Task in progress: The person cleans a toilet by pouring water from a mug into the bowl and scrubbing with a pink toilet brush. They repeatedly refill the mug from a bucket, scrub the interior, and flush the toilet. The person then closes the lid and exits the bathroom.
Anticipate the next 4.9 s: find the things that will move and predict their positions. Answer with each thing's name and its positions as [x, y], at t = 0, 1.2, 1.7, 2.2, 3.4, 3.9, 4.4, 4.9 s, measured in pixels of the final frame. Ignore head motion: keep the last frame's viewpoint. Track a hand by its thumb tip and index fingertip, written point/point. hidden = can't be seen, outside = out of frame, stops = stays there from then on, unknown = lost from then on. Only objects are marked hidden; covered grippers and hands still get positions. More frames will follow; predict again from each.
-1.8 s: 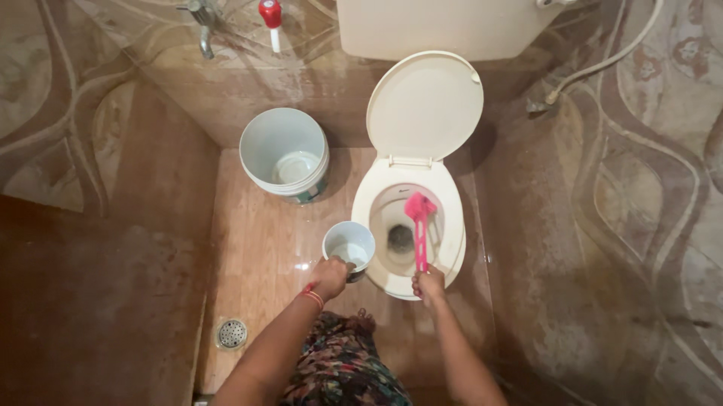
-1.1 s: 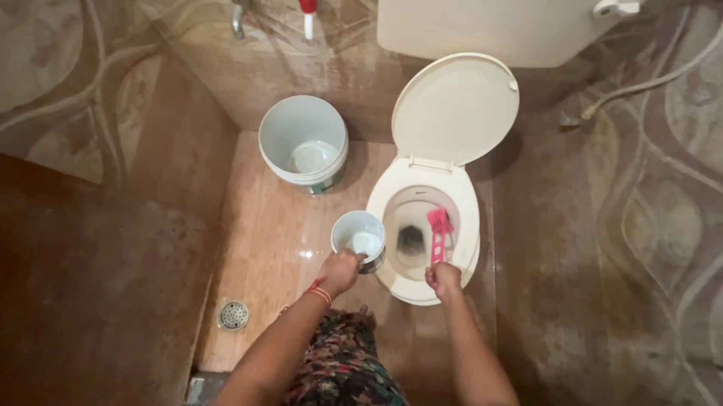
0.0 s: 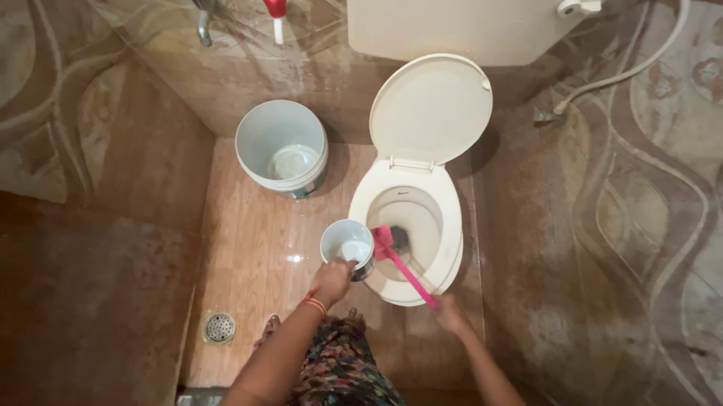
pink toilet brush: [402, 266] [428, 214] [465, 219] [453, 255] [364, 281] [358, 237] [370, 229] [365, 238]
dark plastic mug with white interior: [348, 248] [342, 236] [350, 231] [355, 237] [294, 261] [277, 255] [286, 258] [296, 245]
left hand: [347, 272]/[356, 264] [341, 262]/[350, 255] [352, 258]/[357, 252] [351, 263]/[361, 258] [294, 288]/[303, 280] [276, 282]/[288, 272] [284, 285]/[294, 274] [294, 272]/[305, 262]
right hand: [430, 306]/[423, 292] [436, 267]/[435, 260] [455, 284]/[454, 286] [446, 310]/[448, 311] [359, 346]/[364, 348] [357, 296]/[363, 299] [363, 281]/[369, 282] [371, 303]/[378, 299]

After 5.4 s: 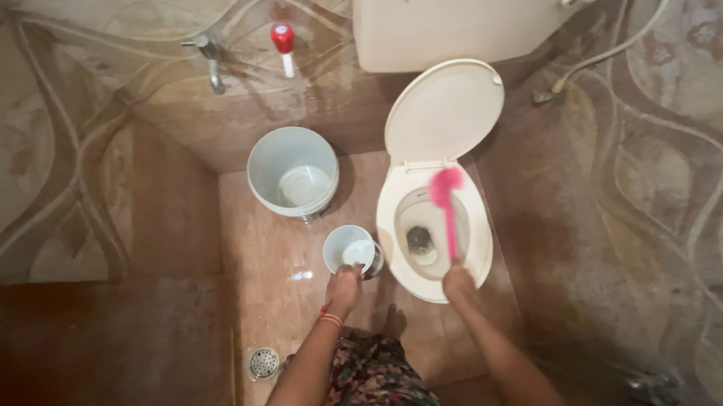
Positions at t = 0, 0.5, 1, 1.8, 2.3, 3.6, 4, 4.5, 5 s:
pink toilet brush: [450, 217] [467, 215] [478, 230] [429, 247] [435, 263] [489, 240] [457, 265] [424, 259] [435, 230]
dark plastic mug with white interior: [352, 251] [386, 242] [388, 245] [377, 258] [372, 258] [397, 263] [377, 257] [369, 259] [372, 260]
left hand: [361, 278]/[363, 269] [389, 267]/[394, 258] [392, 270]/[398, 261] [383, 283]/[387, 275] [381, 283]/[383, 272] [400, 286]/[406, 278] [386, 281]/[388, 272] [379, 282]/[379, 271] [382, 284]/[382, 274]
right hand: [453, 267]/[453, 268] [469, 267]/[467, 261] [491, 286]/[489, 286] [462, 288]/[454, 275] [478, 302]/[468, 293] [495, 303]/[498, 307] [485, 318]/[482, 314] [453, 276]/[454, 278] [446, 261]/[442, 259]

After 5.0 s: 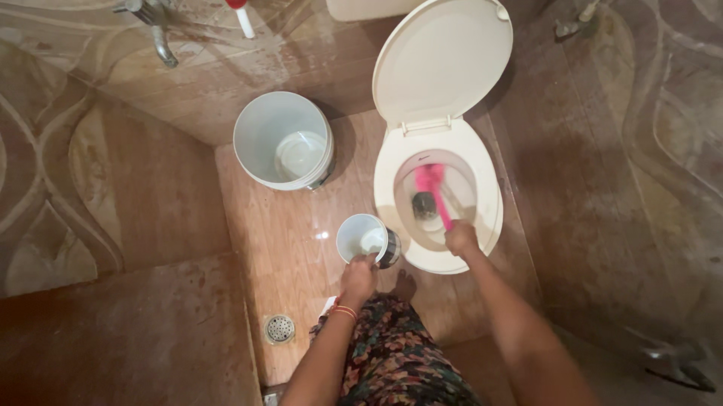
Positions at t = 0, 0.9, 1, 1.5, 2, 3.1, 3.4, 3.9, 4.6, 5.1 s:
pink toilet brush: [437, 200] [449, 237] [452, 237] [435, 213] [441, 211] [431, 222] [439, 216] [445, 215] [478, 183] [456, 189]
dark plastic mug with white interior: [366, 240] [373, 237] [380, 234] [386, 235] [394, 235] [394, 234] [394, 234] [388, 233] [368, 202] [368, 209]
left hand: [378, 265]/[378, 255] [382, 261]/[382, 250] [387, 260]/[388, 250] [397, 260]/[399, 249] [406, 258]/[404, 252] [403, 257]/[403, 252] [403, 256]/[401, 252] [396, 255]/[401, 248] [376, 231]/[382, 219] [372, 237]/[380, 225]
right hand: [449, 234]/[445, 231] [468, 250]/[469, 254] [462, 253]/[462, 258] [445, 249]/[444, 251] [464, 237]/[465, 240] [446, 253]/[443, 250] [453, 248]/[450, 246] [463, 261]/[460, 249] [476, 247]/[476, 230] [470, 251]/[468, 239]

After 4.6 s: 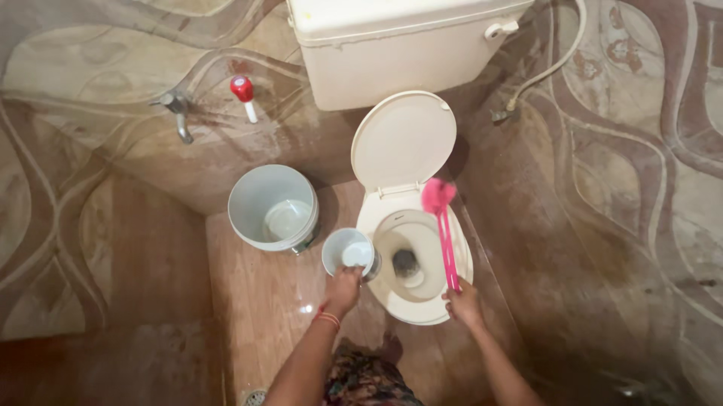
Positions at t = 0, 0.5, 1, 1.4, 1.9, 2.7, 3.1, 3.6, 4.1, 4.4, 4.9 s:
pink toilet brush: [445, 235] [427, 240] [436, 241] [416, 234] [412, 241] [407, 258] [422, 267] [444, 272] [414, 259] [418, 253] [416, 264]
dark plastic mug with white interior: [350, 254] [350, 259] [365, 259] [412, 274] [409, 271] [414, 288] [405, 294] [353, 265] [339, 270] [354, 269] [350, 273]
left hand: [358, 280]/[363, 269] [354, 284]/[361, 274] [376, 275]/[377, 255] [419, 246]/[420, 250] [419, 253]/[417, 252] [413, 263]/[415, 266] [427, 276]/[431, 281] [385, 280]/[380, 263] [369, 280]/[362, 265] [381, 284]/[375, 268] [380, 282]/[371, 267]
right hand: [449, 291]/[448, 277] [444, 296]/[442, 286] [442, 289]/[438, 279] [420, 264]/[415, 265] [475, 93]/[500, 67] [458, 138]/[482, 134] [426, 281]/[421, 286] [453, 310]/[456, 306] [422, 273]/[416, 277] [426, 279]/[421, 278] [437, 293]/[434, 286]

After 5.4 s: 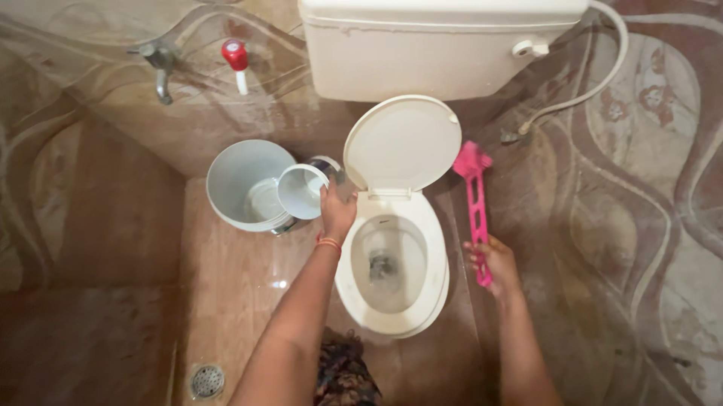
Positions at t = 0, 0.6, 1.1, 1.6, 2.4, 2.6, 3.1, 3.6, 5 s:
pink toilet brush: [476, 205] [479, 253] [458, 299] [443, 268] [414, 277] [401, 254] [406, 285] [407, 280] [476, 205]
dark plastic mug with white interior: [308, 188] [317, 227] [319, 280] [321, 285] [298, 283] [312, 279] [288, 283] [290, 279] [387, 218]
cream toilet lid: [403, 143] [407, 199] [401, 243] [395, 257] stops
left hand: [355, 194]/[333, 176] [358, 198]/[334, 200] [370, 264]/[340, 261] [368, 297]/[348, 275] [336, 312]/[331, 281] [342, 319]/[338, 284] [323, 322]/[318, 288] [323, 316]/[319, 284] [394, 240]/[394, 230]
right hand: [475, 249]/[472, 239] [484, 298]/[479, 285] [454, 334]/[451, 327] [450, 337]/[446, 338] [413, 336]/[420, 328] [408, 316]/[413, 307] [401, 344]/[406, 333] [409, 345]/[412, 336] [481, 227]/[478, 229]

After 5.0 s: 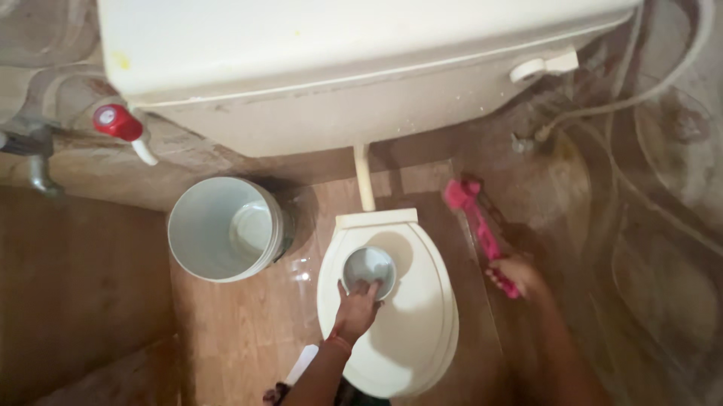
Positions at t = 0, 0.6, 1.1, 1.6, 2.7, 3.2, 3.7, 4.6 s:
pink toilet brush: [482, 232] [468, 180] [451, 155] stops
dark plastic mug with white interior: [369, 272] [364, 271] [368, 263] [318, 280] [276, 230] [282, 264] [235, 229] outside
large white bucket with green label: [227, 229] [227, 229] [227, 229] [227, 229] [242, 245] [249, 260] [236, 239] [209, 240]
left hand: [380, 301]/[379, 285] [372, 301]/[368, 298] [378, 292]/[373, 290] [328, 313]/[328, 303] [215, 295]/[205, 285] [233, 324]/[223, 319] [222, 282]/[208, 276] [366, 349]/[371, 340]
right hand: [490, 261]/[487, 262] [497, 178]/[474, 175] [448, 232]/[444, 229] [330, 317]/[328, 289] [283, 225]/[284, 226] [286, 252]/[289, 244] [246, 244]/[247, 235] outside

